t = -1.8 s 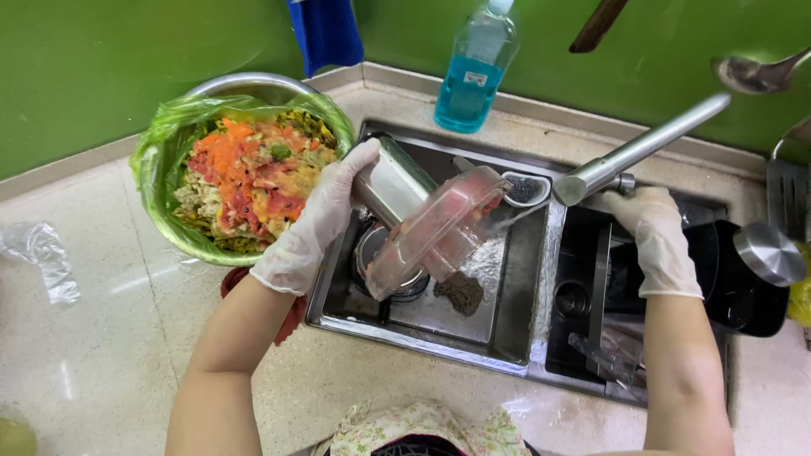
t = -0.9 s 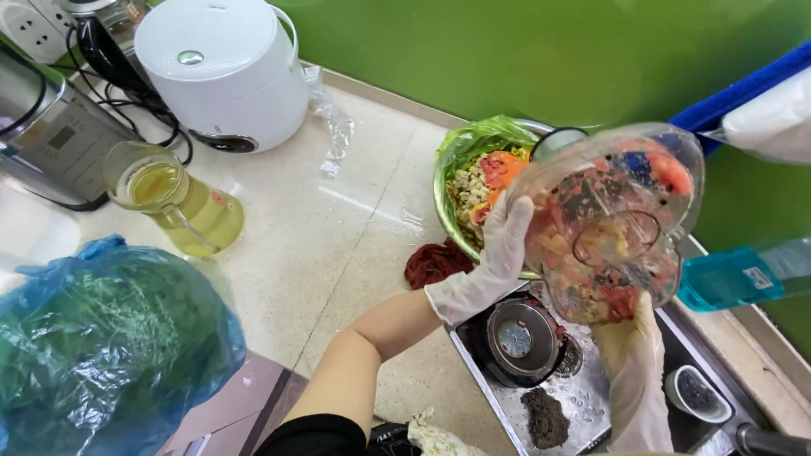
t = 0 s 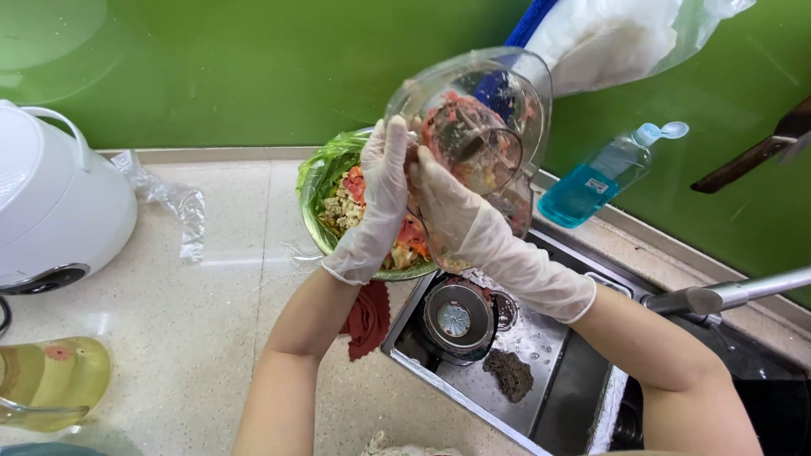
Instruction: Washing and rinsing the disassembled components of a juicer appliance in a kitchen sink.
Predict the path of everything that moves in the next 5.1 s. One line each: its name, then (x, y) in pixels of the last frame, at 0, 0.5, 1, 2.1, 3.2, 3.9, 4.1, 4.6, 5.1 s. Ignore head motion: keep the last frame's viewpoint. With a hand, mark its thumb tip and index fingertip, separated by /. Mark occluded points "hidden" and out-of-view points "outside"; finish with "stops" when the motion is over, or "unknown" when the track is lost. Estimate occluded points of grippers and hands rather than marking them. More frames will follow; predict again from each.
clear juicer lid with steel feed chute: (469, 146) (459, 140) (438, 125) (434, 111) (576, 333) (572, 339) (563, 336) (591, 305) (586, 311)
left hand: (398, 124)/(414, 125) (372, 116)/(401, 123) (371, 119)/(383, 120) (388, 169)/(368, 128) (594, 303)/(581, 297) (594, 315)/(590, 303) (595, 305)/(585, 294) (591, 291)/(582, 272) (600, 353)/(618, 325)
right hand: (436, 209)/(416, 180) (419, 241)/(418, 178) (433, 196)/(444, 145) (437, 235)/(424, 220) (653, 309)/(637, 303) (614, 302)/(598, 296) (632, 308)/(615, 300) (614, 310)/(602, 305) (644, 301)/(624, 293)

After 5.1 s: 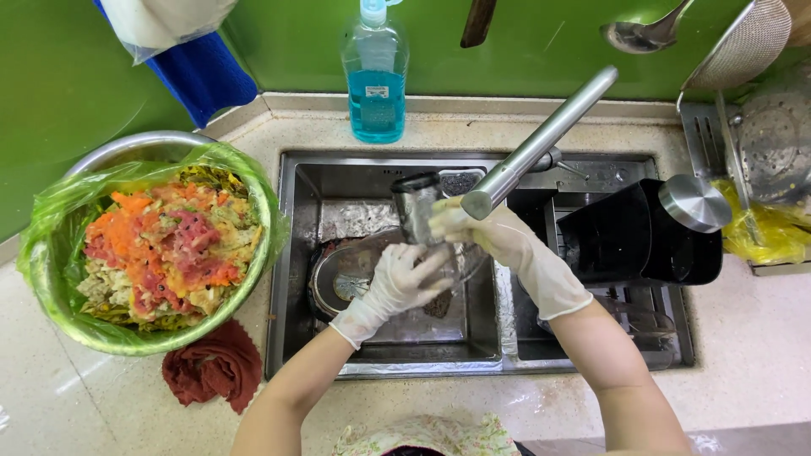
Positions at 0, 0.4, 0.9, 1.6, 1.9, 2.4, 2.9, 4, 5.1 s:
clear juicer lid with steel feed chute: (412, 247) (416, 261) (413, 236) (424, 259) (426, 275) (395, 236) (369, 214) (412, 244) (429, 254)
left hand: (445, 278)/(443, 247) (446, 314)/(454, 285) (454, 262)/(429, 202) (425, 325)/(449, 290) (438, 307)/(430, 240) (424, 284)/(401, 205) (418, 262)/(411, 206) (358, 220)/(385, 226) (383, 246)/(416, 254)
right hand: (449, 214)/(435, 210) (428, 229)/(452, 207) (424, 249)/(442, 245) (426, 212)/(416, 205) (432, 212)/(411, 212) (445, 213)/(434, 208) (456, 219)/(451, 213) (429, 205)/(413, 198) (454, 236)/(467, 232)

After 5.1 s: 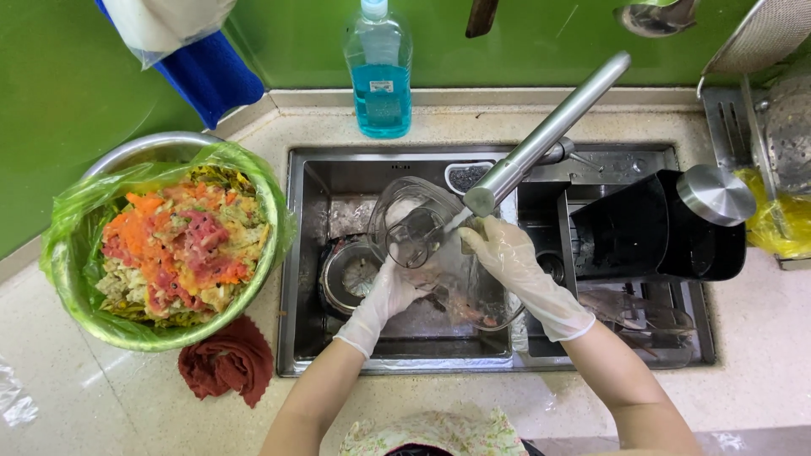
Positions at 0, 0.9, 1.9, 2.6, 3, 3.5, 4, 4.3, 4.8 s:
clear juicer lid with steel feed chute: (437, 251) (412, 222) (381, 213) (424, 242) (442, 235) (428, 258) (441, 236) (459, 266) (534, 270)
left hand: (392, 243)/(425, 251) (388, 245)/(384, 236) (354, 235)/(334, 223) (387, 258)/(394, 262) (418, 227)/(403, 217) (432, 243)/(427, 217) (432, 258)/(440, 245) (442, 305)/(452, 293) (440, 276)/(459, 254)
right hand: (462, 233)/(475, 229) (444, 220)/(439, 210) (429, 244)/(430, 218) (419, 252)/(416, 208) (444, 234)/(458, 186) (448, 196)/(420, 209) (475, 192)/(493, 155) (471, 273)/(506, 191) (521, 294)/(586, 257)

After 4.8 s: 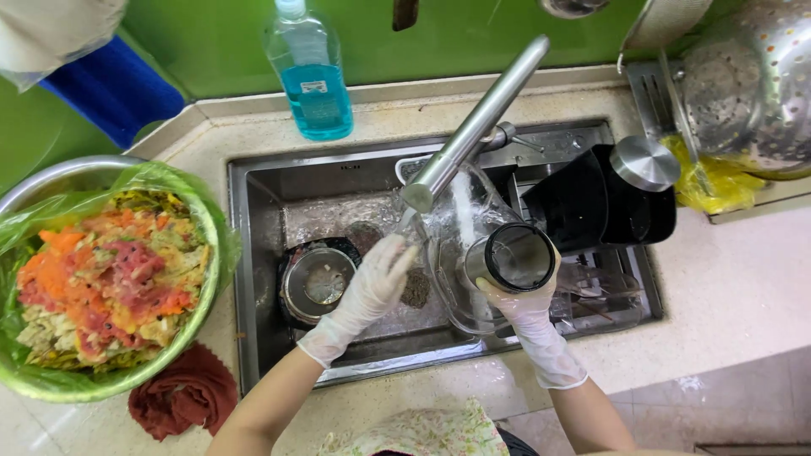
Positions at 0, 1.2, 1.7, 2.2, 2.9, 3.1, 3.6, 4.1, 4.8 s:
clear juicer lid with steel feed chute: (488, 256) (522, 239) stops
steel mesh juicer filter basket: (321, 284) (313, 278) (302, 243) (387, 237) (384, 236) (386, 231) (377, 224) (397, 217) (389, 229)
brown scouring pad: (414, 288) (373, 281) (384, 278) (400, 218) (407, 227) (409, 229) hidden hidden hidden
left hand: (399, 274)/(413, 250) (347, 307)/(348, 305) (296, 238)/(294, 234) (389, 253)/(387, 241) (379, 238)/(380, 235) (381, 236)/(382, 240) (378, 224)/(376, 230) (384, 241)/(382, 233) (391, 240)/(387, 249)
right hand: (478, 282)/(535, 237) (395, 294)/(382, 268) (395, 297)/(394, 272) (391, 208)/(398, 215) (391, 217)/(395, 214) (404, 224)/(405, 215) (404, 215)/(402, 205) (428, 201)/(418, 210) (405, 197)/(407, 193)

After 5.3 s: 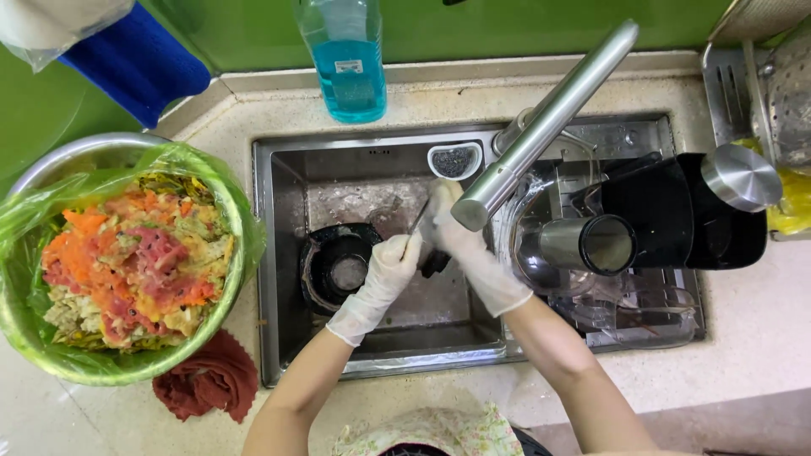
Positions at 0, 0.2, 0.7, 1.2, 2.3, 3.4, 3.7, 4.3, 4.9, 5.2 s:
steel mesh juicer filter basket: (431, 234) (432, 232) (424, 219) (415, 201) (417, 224) (431, 227) (423, 225) (412, 239) (416, 226) (427, 224)
brown scouring pad: hidden hidden hidden (435, 240) (392, 249) (411, 226) (415, 229) (425, 202) (425, 232) (439, 201)
left hand: (423, 237)/(419, 244) (422, 239)/(417, 249) (403, 210)/(404, 231) (413, 207)/(416, 210) (377, 215)/(380, 198) (398, 220)/(404, 206) (396, 220)/(396, 201) (391, 253)/(394, 209) (390, 227)/(385, 195) (410, 225)/(403, 202)
right hand: (431, 215)/(430, 193) (440, 190)/(439, 176) (442, 203)/(439, 201) (450, 218)/(440, 215) (394, 259)/(387, 222) (411, 229)/(412, 211) (407, 234)/(412, 212) (406, 224)/(407, 208) (416, 246)/(421, 220) (428, 220)/(429, 209)

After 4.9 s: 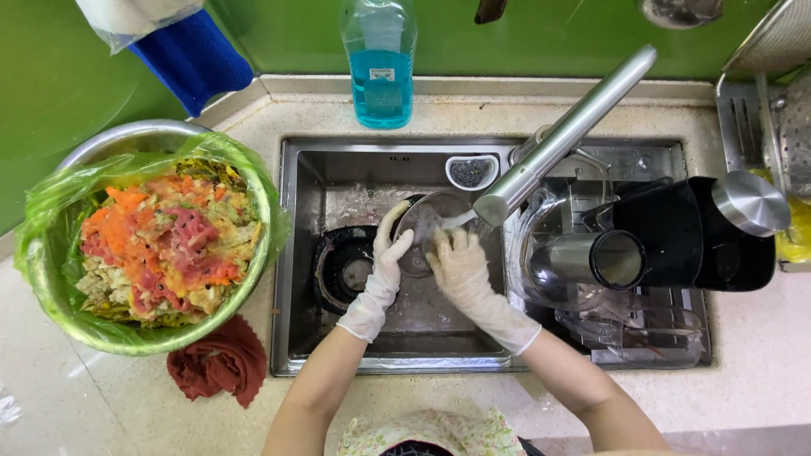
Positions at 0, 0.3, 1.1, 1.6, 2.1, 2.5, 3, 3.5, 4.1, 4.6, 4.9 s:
steel mesh juicer filter basket: (433, 234) (443, 233) (469, 235) (446, 226) (445, 232) (445, 223) (424, 255) (449, 239) (443, 236) (457, 244) (460, 242)
brown scouring pad: (441, 241) (456, 213) (447, 240) (469, 251) (455, 231) (447, 258) hidden hidden hidden hidden hidden
left hand: (409, 232)/(405, 203) (428, 232)/(421, 211) (432, 220)/(455, 218) (408, 212)/(436, 212) (424, 223)/(431, 209) (428, 224)/(419, 209) (386, 224)/(409, 223) (437, 238)/(438, 245) (436, 229)/(437, 237) (447, 239)/(446, 245) (449, 230)/(444, 241)
right hand: (432, 254)/(438, 229) (444, 230)/(446, 220) (443, 245)/(444, 230) (468, 247)/(471, 227) (451, 236)/(449, 224) (453, 234)/(454, 219) (460, 229)/(460, 224) (460, 192)/(461, 194) (453, 205)/(452, 206) (477, 208)/(464, 212) (477, 211)/(465, 215)

